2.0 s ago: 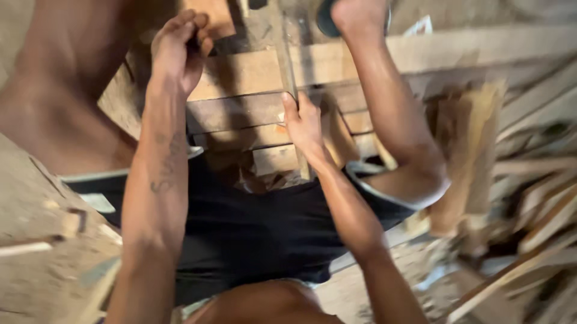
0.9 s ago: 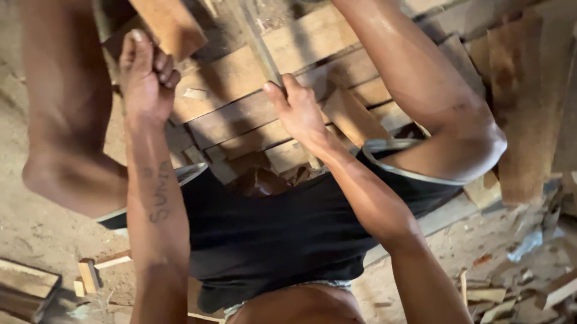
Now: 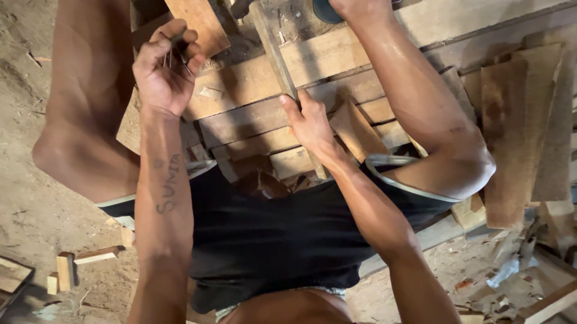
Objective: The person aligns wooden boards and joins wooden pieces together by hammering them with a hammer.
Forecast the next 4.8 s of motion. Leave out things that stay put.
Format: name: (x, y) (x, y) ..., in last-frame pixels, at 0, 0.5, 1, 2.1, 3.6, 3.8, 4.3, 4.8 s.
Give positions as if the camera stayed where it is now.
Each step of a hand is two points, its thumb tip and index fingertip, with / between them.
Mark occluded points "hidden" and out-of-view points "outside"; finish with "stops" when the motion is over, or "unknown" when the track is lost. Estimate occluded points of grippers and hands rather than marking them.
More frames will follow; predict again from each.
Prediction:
hammer with wooden handle: (281, 72) (277, 69) (253, 50) outside (277, 4) (263, 14) (255, 101) (294, 47)
bunch of nails: (173, 56) (168, 9) hidden hidden hidden hidden hidden (235, 107)
left hand: (167, 42)/(177, 27) outside/(176, 3) (197, 7)/(188, 10) (162, 15)/outside outside/(231, 13) (232, 0)/(236, 34) (247, 59)/(252, 70) (241, 99)/(244, 85)
right hand: (283, 98)/(289, 103) (282, 102)/(293, 101) (274, 93)/(283, 69) (276, 78)/(293, 57) (265, 88)/(289, 81) (260, 98)/(283, 89) (275, 93)/(303, 79) (263, 95)/(274, 83)

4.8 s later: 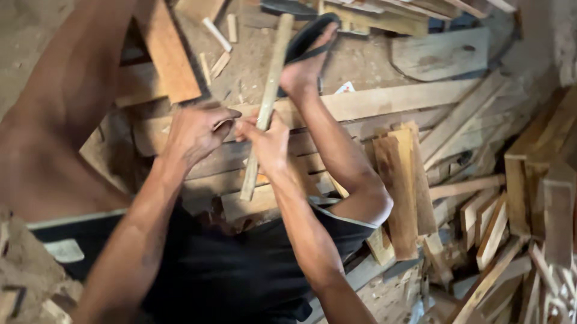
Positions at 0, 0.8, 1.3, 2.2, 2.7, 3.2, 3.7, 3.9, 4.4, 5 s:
hammer with wooden handle: (270, 95) (254, 114) (228, 117) (221, 112) (225, 109) (214, 112) (240, 110) (234, 112) (239, 109) (368, 77)
bunch of nails: (221, 124) (150, 82) (160, 81) hidden hidden (137, 98) (151, 72) (153, 75) (153, 81) hidden
left hand: (228, 119)/(232, 109) (167, 77)/(164, 74) (175, 79)/(169, 74) (139, 82)/(151, 78) (127, 77)/(138, 89) (131, 74)/(139, 81) (160, 65)/(162, 64) (165, 68)/(164, 64) (163, 72)/(162, 69) (151, 83)/(143, 70)
right hand: (240, 124)/(249, 117) (256, 146)/(261, 148) (239, 142)/(247, 128) (237, 132)/(252, 124) (239, 128)/(250, 119) (231, 134)/(241, 130) (243, 139)/(252, 141) (239, 138)/(247, 142) (238, 136)/(253, 135) (266, 129)/(273, 127)

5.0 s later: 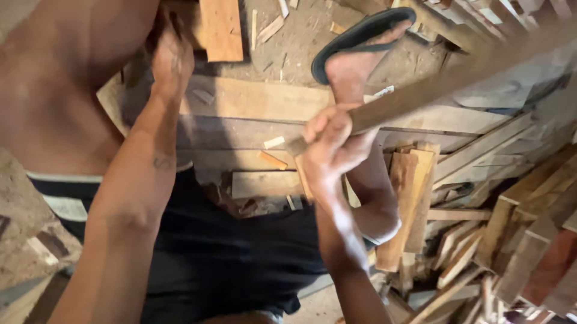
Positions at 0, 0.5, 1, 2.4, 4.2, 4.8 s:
hammer with wooden handle: (433, 88) (434, 70) (312, 59) (281, 133) (232, 158) (232, 158)
left hand: (174, 23)/(166, 5) (176, 18)/outside (159, 2)/outside outside unknown
right hand: (299, 117)/(305, 114) (293, 95)/(302, 90) (266, 102)/(280, 103) (274, 129)/(287, 124) (211, 27)/(229, 2) (223, 56)/(238, 37)

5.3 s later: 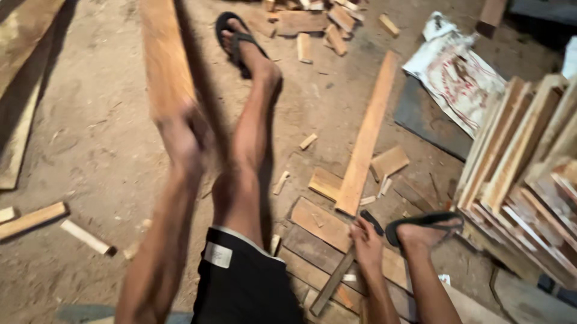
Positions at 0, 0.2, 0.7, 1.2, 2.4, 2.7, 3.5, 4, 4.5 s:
long reddish-brown wooden plank: (166, 50) (274, 96) (369, 170) (357, 161) (356, 176) (357, 179) (359, 169) (352, 173) (359, 174)
left hand: (189, 101)/(191, 118) (284, 180)/(279, 184) (356, 261)/(352, 253) (328, 221)/(322, 226) (341, 202)/(338, 184) (342, 200)/(338, 182) (343, 197)/(340, 179) (343, 195)/(340, 179) (345, 193)/(335, 180)
right hand: (353, 226)/(356, 218) (347, 210)/(343, 202) (350, 207)/(365, 184) (345, 192)/(358, 179) (339, 209)/(354, 199) (343, 207)/(357, 198) (356, 151)/(372, 142) (355, 149)/(368, 143) (364, 174)/(373, 166)

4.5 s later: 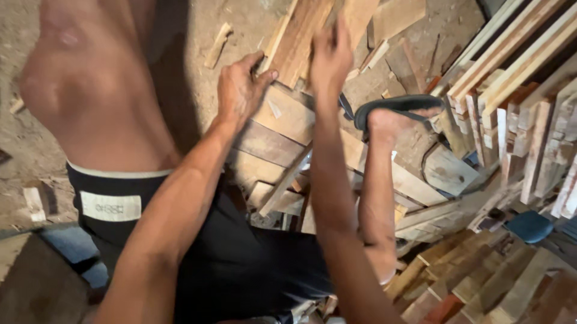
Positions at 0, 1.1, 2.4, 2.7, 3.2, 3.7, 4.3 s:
long reddish-brown wooden plank: (300, 38) (302, 50) (347, 73) (339, 70) (351, 70) (358, 72) (339, 60)
left hand: (275, 73)/(261, 49) (278, 73)/(270, 54) (275, 67)/(270, 60) (279, 70)/(270, 65) (285, 71)/(273, 69) (287, 71)/(276, 65) (267, 64)/(257, 50)
right hand: (317, 36)/(336, 20) (291, 82)/(299, 72) (275, 98)/(278, 92) (275, 84)/(275, 80) (283, 87)/(278, 84) (291, 85)/(283, 82) (280, 90)/(276, 82)

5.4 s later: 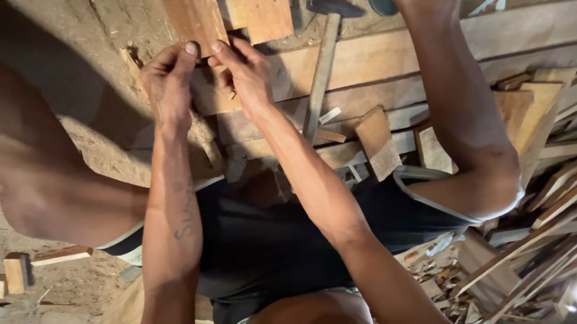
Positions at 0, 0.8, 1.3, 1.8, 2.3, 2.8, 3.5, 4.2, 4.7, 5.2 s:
hammer with wooden handle: (318, 88) (318, 88) (318, 88) (311, 102) (319, 102) (329, 94) (338, 84) (330, 92) (328, 101) (336, 80)
long reddish-brown wooden plank: (196, 23) (202, 24) (201, 42) (188, 69) (161, 60) stops
left hand: (192, 48)/(197, 52) (196, 45)/(199, 57) (192, 45)/(189, 41) (183, 51)/(182, 51) (193, 52)/(189, 52) (207, 76)/(204, 67) (242, 73)/(250, 77) (227, 86)/(224, 82) (209, 90)/(210, 88) (187, 104)/(197, 82)
right hand: (217, 47)/(218, 43) (220, 44)/(222, 35) (221, 57)/(230, 44) (300, 113)/(319, 83) (304, 119)/(322, 92) (311, 110)/(330, 79) (318, 103)/(340, 77) (315, 115)/(330, 98) (316, 115)/(317, 121) (315, 127)/(320, 126)

